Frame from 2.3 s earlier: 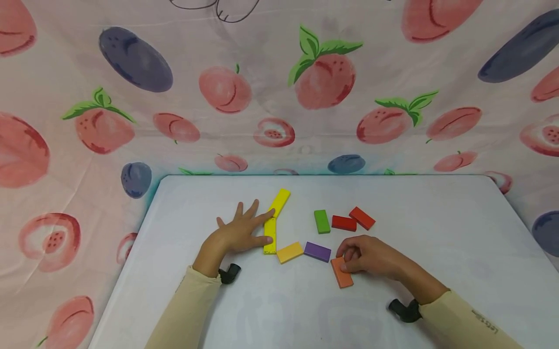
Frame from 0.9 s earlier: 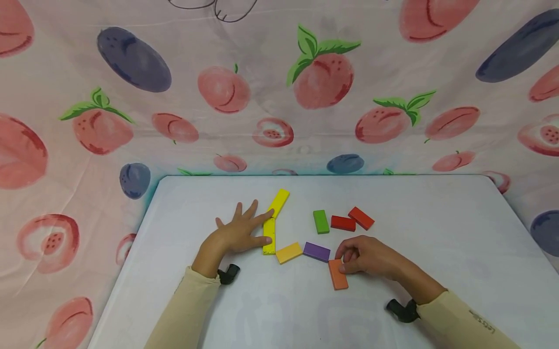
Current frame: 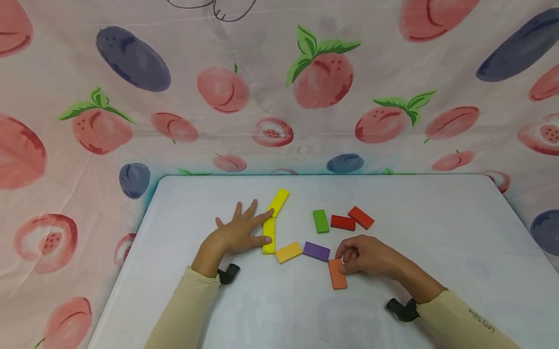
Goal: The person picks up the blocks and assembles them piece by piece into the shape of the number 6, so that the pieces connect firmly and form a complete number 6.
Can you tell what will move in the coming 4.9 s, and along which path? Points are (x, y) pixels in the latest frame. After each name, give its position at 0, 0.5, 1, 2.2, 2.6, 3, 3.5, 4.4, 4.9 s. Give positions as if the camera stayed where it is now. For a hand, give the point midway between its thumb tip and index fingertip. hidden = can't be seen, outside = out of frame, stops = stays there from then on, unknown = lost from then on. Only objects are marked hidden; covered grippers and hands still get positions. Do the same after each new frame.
right hand: (338, 264) (338, 265) (338, 265) (338, 251) (331, 219) (321, 217) (321, 219) (322, 221) (327, 218)

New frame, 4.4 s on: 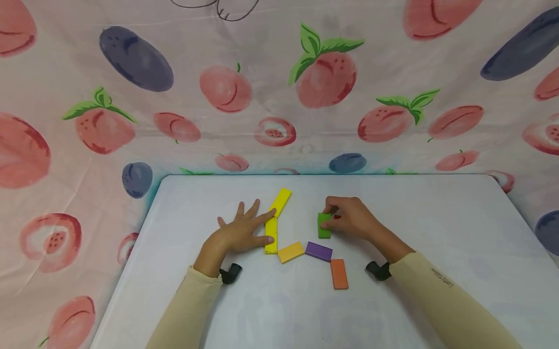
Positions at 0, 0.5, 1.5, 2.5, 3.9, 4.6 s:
green block: (324, 226) (329, 225) (323, 244) (321, 258) (319, 283) (320, 293)
right hand: (325, 221) (329, 218) (329, 239) (326, 254) (326, 283) (327, 293)

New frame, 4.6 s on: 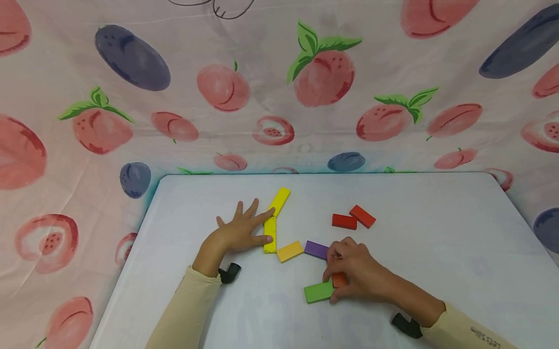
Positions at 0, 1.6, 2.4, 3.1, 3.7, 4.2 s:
right hand: (326, 292) (324, 290) (328, 291) (332, 292) (341, 274) (339, 277)

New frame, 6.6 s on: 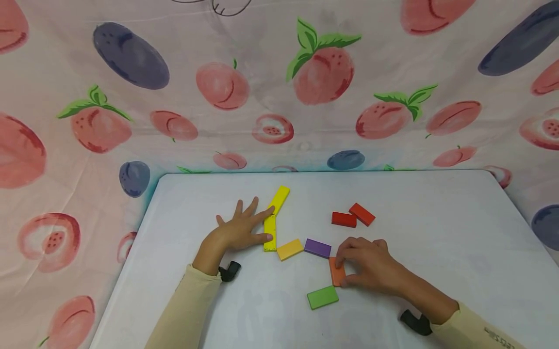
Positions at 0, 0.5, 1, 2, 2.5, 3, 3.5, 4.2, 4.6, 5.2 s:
red block: (362, 214) (362, 214) (362, 214) (361, 214) (362, 214) (363, 215) (366, 215) (357, 217) (349, 222) (332, 234)
right hand: (340, 276) (344, 255) (361, 222) (367, 215) (367, 218) (366, 218) (369, 218) (359, 220) (352, 227) (334, 240)

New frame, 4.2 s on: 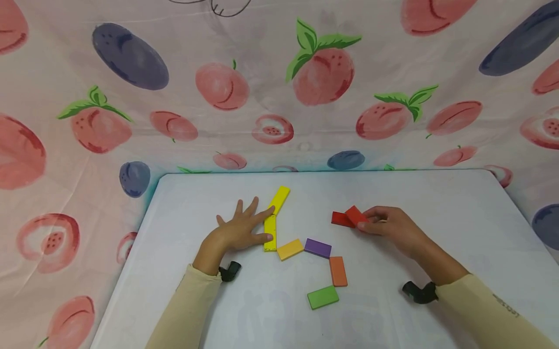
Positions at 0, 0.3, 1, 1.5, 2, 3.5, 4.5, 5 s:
red block: (357, 217) (349, 223) (332, 235) (318, 245) (303, 255) (285, 281) (289, 290) (291, 292)
right hand: (359, 220) (351, 227) (334, 240) (320, 250) (305, 258) (281, 275) (284, 284) (285, 286)

